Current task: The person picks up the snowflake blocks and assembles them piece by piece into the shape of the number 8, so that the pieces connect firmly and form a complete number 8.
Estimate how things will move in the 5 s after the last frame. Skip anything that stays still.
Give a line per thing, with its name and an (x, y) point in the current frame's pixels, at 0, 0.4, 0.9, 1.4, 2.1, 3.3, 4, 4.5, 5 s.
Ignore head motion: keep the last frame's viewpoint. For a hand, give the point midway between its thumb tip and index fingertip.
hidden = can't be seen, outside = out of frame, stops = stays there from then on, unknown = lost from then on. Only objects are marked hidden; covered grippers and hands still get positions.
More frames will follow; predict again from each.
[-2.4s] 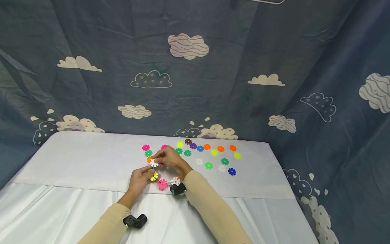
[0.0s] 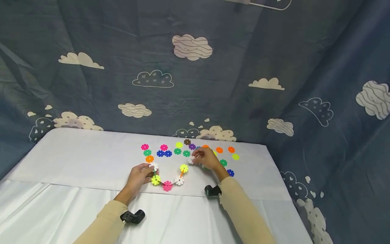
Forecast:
white snowflake block: (154, 167) (154, 167) (154, 166) (154, 167) (155, 169) (156, 174) stops
white snowflake block: (192, 160) (162, 160) (158, 161) (158, 161) (157, 164) (159, 168) (158, 167) stops
light green snowflake block: (208, 166) (208, 166) (208, 166) (208, 166) (208, 166) (205, 165) (164, 161) (160, 161) (159, 163)
right hand: (197, 158) (171, 159) (166, 160) (166, 160) (164, 162) (210, 164) (171, 158) (166, 159) (165, 159)

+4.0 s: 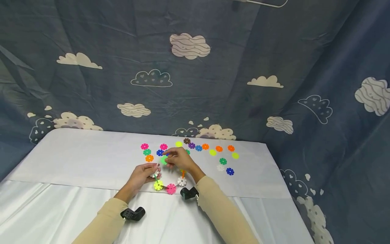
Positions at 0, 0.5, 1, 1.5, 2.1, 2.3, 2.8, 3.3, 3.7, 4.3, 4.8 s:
multicolored snowflake block chain: (171, 189) (172, 189) (165, 187) (167, 187) (162, 192) (162, 192) (164, 188) (165, 185) stops
light green snowflake block: (163, 160) (160, 161) (158, 162) (161, 161) (162, 161) (162, 160) (159, 159) (157, 158) (157, 160) (155, 165) (156, 165)
right hand: (170, 157) (166, 158) (164, 159) (166, 157) (168, 157) (169, 157) (166, 155) (165, 155) (164, 157) (172, 158) (225, 163)

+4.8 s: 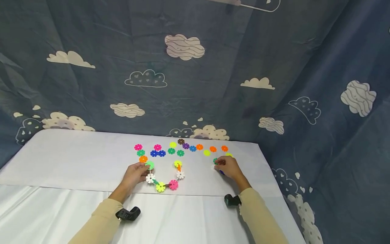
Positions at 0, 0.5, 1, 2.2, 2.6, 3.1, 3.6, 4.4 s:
white snowflake block: (212, 168) (208, 167) (161, 161) (154, 163) stops
dark blue snowflake block: (222, 172) (222, 172) (222, 172) (222, 172) (222, 172) (222, 172) (214, 165) (160, 159)
right hand: (219, 163) (214, 165) (170, 158) (160, 161) (176, 157) (224, 165) (216, 165) (166, 156)

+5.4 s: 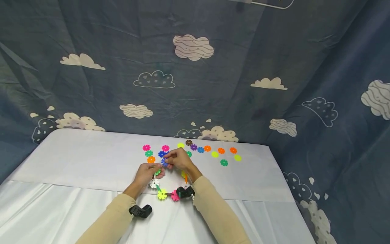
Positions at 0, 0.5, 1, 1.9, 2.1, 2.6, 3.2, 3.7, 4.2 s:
multicolored snowflake block chain: (162, 195) (166, 193) (173, 191) (173, 191) (173, 191) (173, 191) (172, 191) (173, 191) (170, 193)
dark green snowflake block: (224, 163) (224, 163) (224, 163) (188, 155) (174, 156) (166, 159) stops
right hand: (171, 159) (174, 154) (224, 156) (195, 156) (180, 157) (174, 158) stops

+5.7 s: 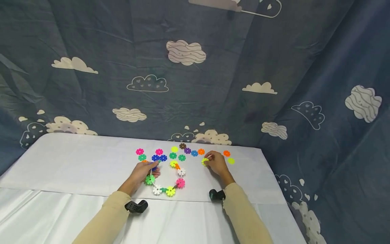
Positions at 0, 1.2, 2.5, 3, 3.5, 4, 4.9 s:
white snowflake block: (157, 190) (157, 190) (155, 193) (154, 192) (167, 189) stops
white snowflake block: (154, 185) (154, 186) (152, 188) (151, 188) (162, 186) stops
neon yellow snowflake block: (205, 161) (162, 159) (162, 161) (161, 162) (162, 158) (162, 161) (161, 162)
right hand: (209, 159) (169, 156) (168, 157) (167, 158) (168, 155) (174, 154) (197, 152)

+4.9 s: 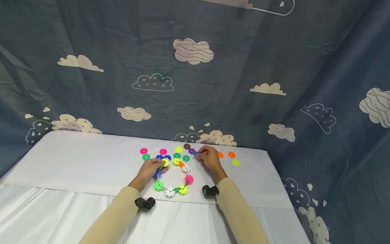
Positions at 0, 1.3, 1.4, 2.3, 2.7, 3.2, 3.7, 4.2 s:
light blue snowflake block: (196, 153) (171, 162) stops
right hand: (202, 153) (178, 160) (180, 158) (211, 152) (210, 152) (195, 154) (182, 162) (184, 160)

